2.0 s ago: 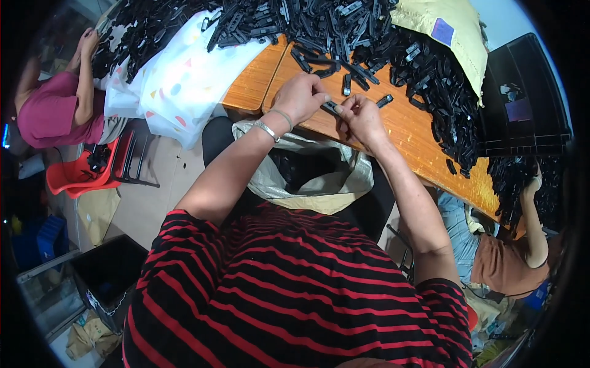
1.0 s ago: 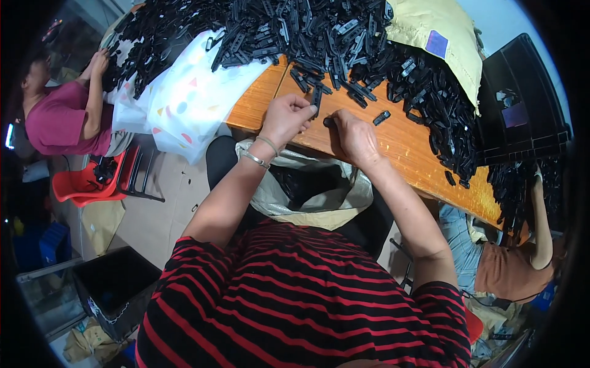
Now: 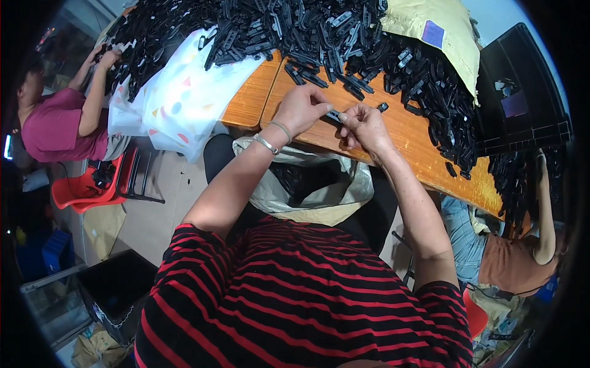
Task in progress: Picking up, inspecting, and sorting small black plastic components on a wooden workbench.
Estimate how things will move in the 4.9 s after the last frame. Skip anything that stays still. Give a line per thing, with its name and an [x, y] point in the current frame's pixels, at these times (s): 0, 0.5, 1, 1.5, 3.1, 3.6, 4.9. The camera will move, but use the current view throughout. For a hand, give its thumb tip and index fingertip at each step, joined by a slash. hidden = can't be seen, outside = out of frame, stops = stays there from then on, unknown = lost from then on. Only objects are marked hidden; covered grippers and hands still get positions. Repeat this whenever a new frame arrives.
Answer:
short black plastic clip: [382, 108] [382, 108] [377, 113] [335, 112] [324, 117] hidden hidden
long black plastic piece: [294, 75] [294, 75] [299, 81] [307, 101] [321, 112] hidden hidden
long black plastic piece: [313, 79] [313, 79] [313, 79] [313, 79] [313, 79] [313, 79] [334, 108]
short black plastic clip: [354, 92] [354, 92] [354, 92] [354, 92] [354, 92] [354, 92] [335, 111]
left hand: [329, 106]/[322, 104] [327, 117]/[317, 115] [292, 80]/[296, 74] [311, 95]/[313, 93] [313, 108]/[305, 109] [313, 122]/[312, 115] [329, 100]/[324, 98]
right hand: [340, 113]/[346, 120] [339, 119]/[350, 128] [381, 119]/[380, 108] [327, 119]/[337, 110] [328, 111]/[336, 116] [340, 132]/[349, 133] [341, 105]/[343, 112]

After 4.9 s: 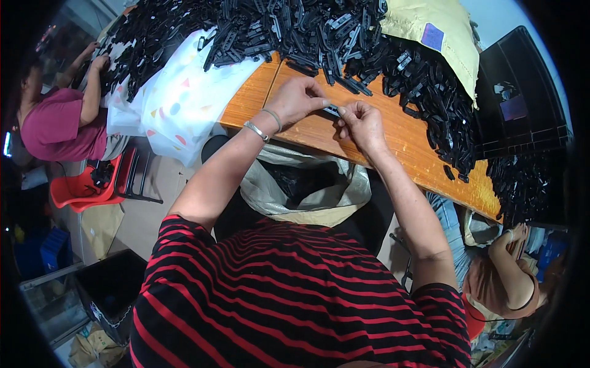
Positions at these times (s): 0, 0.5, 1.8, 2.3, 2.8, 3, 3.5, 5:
short black plastic clip: hidden hidden [353, 102] [349, 107] [342, 124] [336, 121] [322, 121] hidden
long black plastic piece: hidden hidden [332, 99] [329, 102] [329, 104] [326, 104] [320, 112] hidden
left hand: [327, 101]/[322, 100] [322, 105]/[313, 102] [320, 100]/[322, 91] [317, 103]/[318, 95] [319, 109]/[318, 101] [318, 107]/[318, 99] [314, 115]/[310, 105] [323, 106]/[326, 96]
right hand: [339, 107]/[341, 114] [332, 110]/[345, 115] [362, 109]/[363, 94] [356, 114]/[367, 109] [345, 120]/[349, 120] [351, 116]/[348, 111] [328, 122]/[335, 106] [349, 105]/[351, 96]

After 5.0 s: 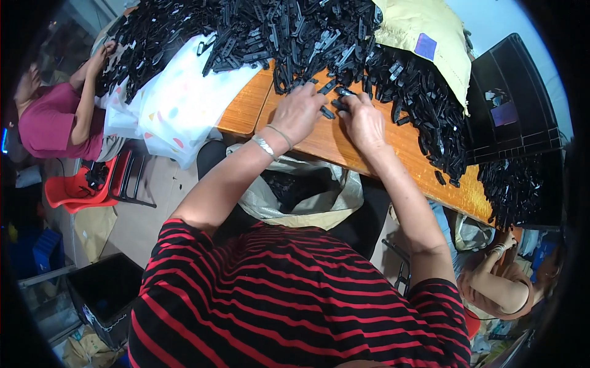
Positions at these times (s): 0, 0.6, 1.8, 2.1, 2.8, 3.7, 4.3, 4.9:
long black plastic piece: [325, 111] [306, 115] [324, 127] hidden hidden hidden hidden hidden
short black plastic clip: [340, 105] [322, 125] [327, 129] hidden hidden hidden hidden hidden
short black plastic clip: [351, 100] [351, 100] [351, 100] [351, 100] [313, 125] [322, 129] hidden hidden
long black plastic piece: hidden hidden hidden [305, 88] [294, 94] [321, 124] hidden hidden
left hand: [318, 113]/[321, 104] [306, 113]/[305, 109] [319, 119]/[309, 118] [293, 103]/[288, 98] [289, 100]/[286, 93] [316, 116]/[310, 114] [303, 133]/[295, 129] [308, 92]/[308, 87]
right hand: [344, 112]/[346, 104] [331, 126]/[335, 122] [330, 123]/[340, 132] [342, 133]/[348, 133] [314, 131]/[318, 126] [328, 126]/[332, 132] [319, 151]/[332, 153] [375, 112]/[374, 102]

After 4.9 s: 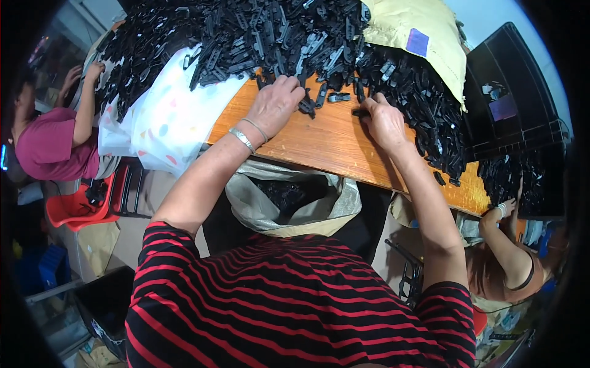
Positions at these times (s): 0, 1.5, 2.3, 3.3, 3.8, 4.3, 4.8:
short black plastic clip: [360, 112] [310, 135] [315, 177] hidden hidden hidden hidden
long black plastic piece: [306, 107] [310, 129] [312, 175] hidden hidden hidden hidden
short black plastic clip: [339, 98] [339, 98] [339, 98] [329, 127] [319, 138] [321, 136] [322, 134]
long black plastic piece: hidden [311, 102] [311, 102] [316, 106] [321, 120] [320, 131] [319, 130]
left hand: [297, 100]/[297, 95] [305, 122]/[300, 122] [304, 145]/[297, 139] [310, 112]/[305, 106] [315, 124]/[313, 121] [317, 121]/[312, 119] [315, 123]/[307, 122]
right hand: [367, 115]/[366, 105] [318, 128]/[321, 133] [323, 158]/[334, 161] [333, 126]/[336, 122] [335, 113]/[334, 103] [327, 134]/[330, 140] [324, 130]/[331, 137]

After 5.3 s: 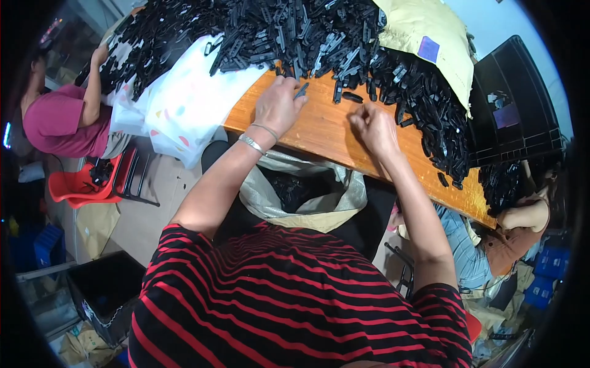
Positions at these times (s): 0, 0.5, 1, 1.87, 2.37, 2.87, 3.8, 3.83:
short black plastic clip: [352, 97] [328, 125] [336, 127] hidden hidden hidden hidden hidden
long black plastic piece: [301, 92] [319, 107] [335, 122] hidden hidden hidden hidden hidden
long black plastic piece: hidden hidden hidden hidden hidden [332, 109] [320, 113] [322, 113]
short black plastic clip: hidden hidden hidden hidden [370, 86] [363, 96] [331, 125] [330, 125]
left hand: [306, 99]/[298, 94] [312, 113]/[307, 104] [332, 119]/[328, 113] [322, 140]/[312, 137] [343, 98]/[340, 91] [332, 113]/[331, 105] [321, 107]/[320, 102] [322, 107]/[322, 101]
right hand: [355, 118]/[360, 116] [334, 132]/[338, 122] [342, 119]/[344, 125] [333, 154]/[342, 160] [369, 94]/[378, 88] [367, 105]/[373, 94] [340, 129]/[343, 120] [341, 125]/[345, 114]

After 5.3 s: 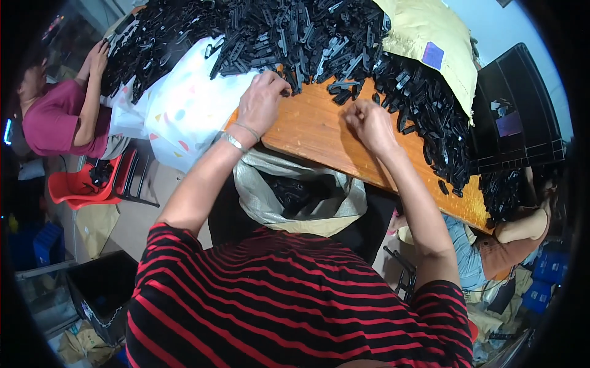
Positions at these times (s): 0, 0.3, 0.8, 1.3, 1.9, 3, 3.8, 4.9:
long black plastic piece: [284, 91] [289, 94] [309, 111] [307, 111] [297, 109] [322, 126] hidden hidden
short black plastic clip: [342, 97] [342, 101] [333, 104] [334, 102] [317, 127] [324, 128] hidden hidden
short black plastic clip: hidden hidden hidden hidden [338, 101] [338, 101] [316, 122] [320, 124]
long black plastic piece: hidden hidden hidden hidden hidden [292, 81] [292, 90] [316, 121]
left hand: [284, 98]/[286, 93] [280, 89]/[284, 85] [304, 113]/[302, 107] [304, 115]/[302, 109] [300, 103]/[294, 101] [316, 119]/[308, 116] [288, 96]/[284, 86] [312, 116]/[302, 115]
right hand: [346, 122]/[351, 123] [351, 104]/[351, 98] [337, 108]/[338, 94] [334, 109]/[337, 101] [326, 130]/[330, 127] [326, 123]/[336, 130] [322, 127]/[328, 121] [322, 118]/[330, 127]

